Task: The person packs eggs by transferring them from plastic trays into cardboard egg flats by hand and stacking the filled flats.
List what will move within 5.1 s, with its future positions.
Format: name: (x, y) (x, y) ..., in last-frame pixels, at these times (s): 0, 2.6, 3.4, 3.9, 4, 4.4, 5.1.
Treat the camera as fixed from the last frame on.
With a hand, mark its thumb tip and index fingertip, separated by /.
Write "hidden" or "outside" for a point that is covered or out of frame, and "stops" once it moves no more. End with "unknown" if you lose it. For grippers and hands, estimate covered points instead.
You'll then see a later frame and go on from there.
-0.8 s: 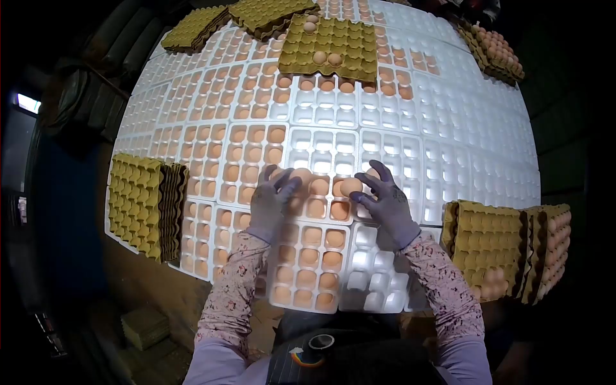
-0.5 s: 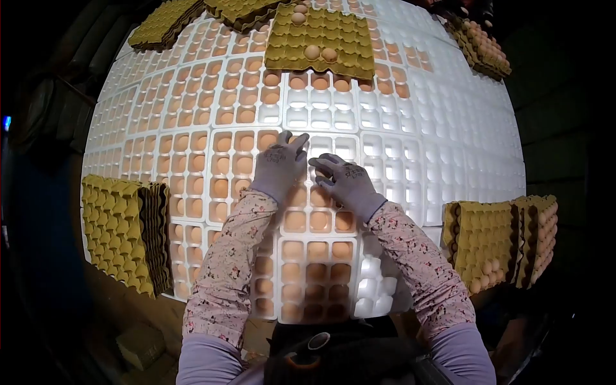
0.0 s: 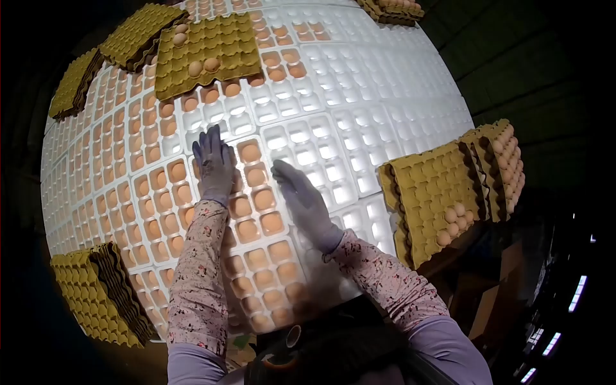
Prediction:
yellow-green cardboard egg flat: (433, 200) (433, 200) (433, 200) (433, 200) (433, 200) (433, 200) (460, 201)
handful of brown eggs: hidden hidden (186, 194) (182, 140) (179, 127) hidden hidden
handful of brown eggs: hidden hidden (251, 171) (213, 111) (216, 101) hidden hidden
left hand: (225, 147)/(216, 127) (488, 238)/(482, 230) (203, 202)/(181, 188) (195, 142)/(192, 128) (190, 124)/(184, 109) (195, 126)/(182, 111) (439, 251)/(415, 222)
right hand: (280, 192)/(275, 164) (484, 250)/(480, 241) (260, 200)/(252, 178) (207, 116)/(204, 104) (208, 102)/(204, 89) (275, 146)/(263, 125) (492, 220)/(485, 202)

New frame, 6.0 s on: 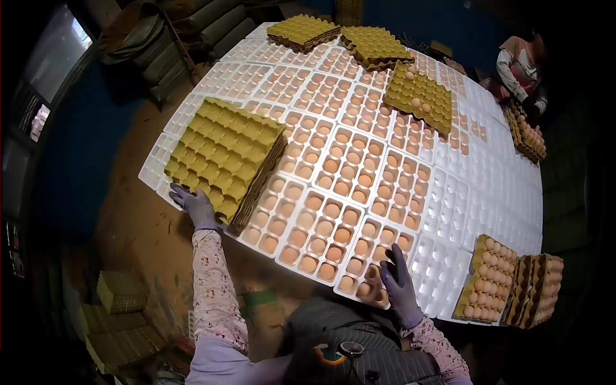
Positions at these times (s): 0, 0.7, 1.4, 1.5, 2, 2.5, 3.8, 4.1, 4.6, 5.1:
yellow-green cardboard egg flat: (489, 279) (484, 282) (491, 266) (470, 257) (355, 238) stops
handful of brown eggs: hidden hidden hidden hidden hidden (334, 169) (418, 285) (421, 281) hidden hidden
handful of brown eggs: hidden hidden hidden hidden hidden (399, 196) (457, 292) (437, 300) hidden hidden
left hand: (200, 185)/(172, 181) (452, 253)/(446, 243) (478, 270)/(467, 254) (456, 253)/(443, 240) (309, 218)/(307, 211) (332, 164)/(336, 160) (413, 296)/(421, 282) (420, 291)/(425, 283) (439, 283)/(445, 260) (348, 210)/(357, 197)
right hand: (383, 273)/(393, 247) (515, 285)/(520, 282) (525, 276)/(523, 266) (511, 267)/(505, 257) (409, 240)/(411, 232) (394, 191)/(393, 190) (456, 295)/(458, 288) (431, 310)/(433, 302) (441, 285)/(447, 270) (407, 215)/(406, 203)

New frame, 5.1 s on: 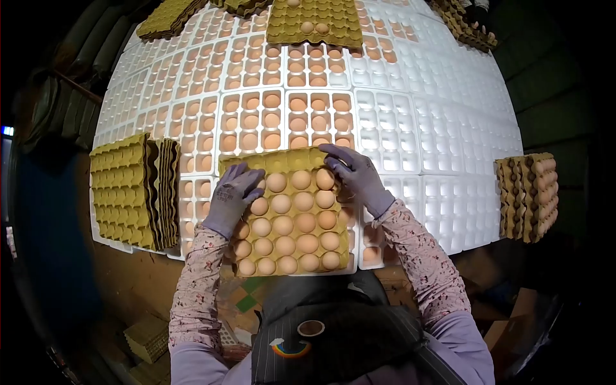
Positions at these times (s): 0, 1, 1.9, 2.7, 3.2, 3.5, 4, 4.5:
handful of brown eggs: hidden hidden hidden (238, 208) (231, 226) (231, 211) (301, 212) (370, 138)
handful of brown eggs: hidden hidden hidden (303, 200) (266, 194) (293, 206) (370, 231) (410, 152)
left hand: (255, 190)/(260, 171) (279, 208)/(276, 192) (386, 197)/(387, 179) (236, 215)/(238, 198) (238, 237)/(230, 216) (256, 237)/(251, 220) (294, 192)/(319, 209) (381, 152)/(382, 137)
right hand: (325, 171)/(319, 155) (329, 208)/(330, 190) (404, 216)/(396, 203) (302, 206)/(297, 188) (262, 196)/(259, 188) (289, 230)/(293, 218) (383, 219)/(361, 222) (406, 164)/(402, 153)

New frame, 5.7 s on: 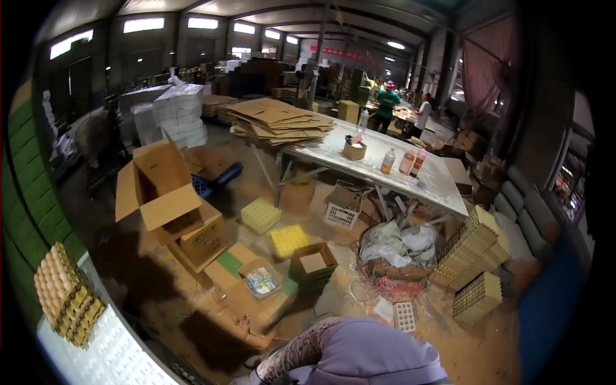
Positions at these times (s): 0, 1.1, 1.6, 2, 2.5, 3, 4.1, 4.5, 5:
left hand: (156, 380)/(146, 377) (170, 364)/(155, 359) (170, 380)/(152, 376) unknown

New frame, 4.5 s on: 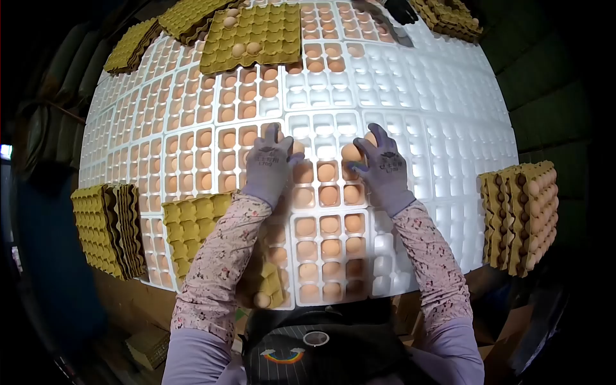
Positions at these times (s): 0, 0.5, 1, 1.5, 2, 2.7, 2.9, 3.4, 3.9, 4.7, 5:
yellow-green cardboard egg flat: (214, 245) (214, 245) (214, 245) (214, 245) (214, 245) (214, 245) (214, 245) (214, 245) (226, 251) (89, 228) (92, 227)
handful of brown eggs: hidden hidden hidden (182, 298) (186, 301) (230, 160) (255, 107) hidden hidden hidden hidden
handful of brown eggs: hidden hidden hidden (248, 311) (214, 288) (315, 191) (328, 100) hidden hidden hidden hidden
left hand: (298, 156)/(289, 141) (336, 109)/(330, 90) (187, 261)/(180, 240) (188, 306)/(182, 292) (192, 306)/(190, 292) (240, 173)/(231, 152) (269, 113)/(261, 100) (303, 66)/(297, 56) (173, 251)/(157, 242) (103, 261)/(93, 267) (104, 258)/(97, 269)
right hand: (352, 166)/(357, 147) (341, 118)/(339, 96) (302, 280)/(295, 262) (238, 313)/(238, 302) (216, 293)/(211, 278) (317, 197)/(320, 185) (321, 113)/(328, 95) (320, 65)/(322, 68) (304, 228)/(304, 198) (242, 324)/(243, 296) (294, 336)/(303, 308)

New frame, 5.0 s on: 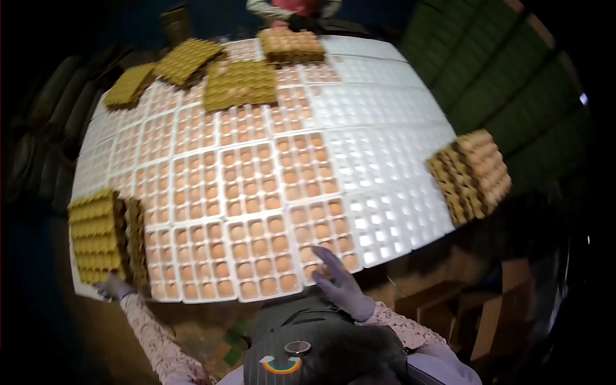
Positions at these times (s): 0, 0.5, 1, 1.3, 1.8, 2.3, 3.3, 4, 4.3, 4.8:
stack of egg-filled cardboard flats: (478, 173) (478, 173) (479, 170) (479, 167) (303, 218) (281, 230) stops
handful of brown eggs: hidden hidden hidden hidden hidden hidden (246, 184) (393, 244) (370, 247) hidden
handful of brown eggs: hidden hidden hidden hidden hidden hidden (274, 171) (412, 226) (402, 234) hidden
left hand: (105, 270)/(95, 283) (425, 179)/(420, 181) (459, 177)/(452, 176) (445, 176)/(450, 171) (269, 243)/(250, 221) (217, 206)/(213, 190) (251, 190)/(245, 178) (399, 257)/(393, 240) (376, 252)/(375, 238) (395, 222)/(385, 204)
right hand: (315, 277)/(316, 249) (514, 164)/(511, 159) (500, 161)/(493, 163) (497, 165)/(490, 163) (356, 214)/(344, 208) (316, 172)/(308, 155) (278, 183)/(278, 168) (410, 239)/(407, 222) (404, 247)/(396, 239) (397, 225)/(391, 211)

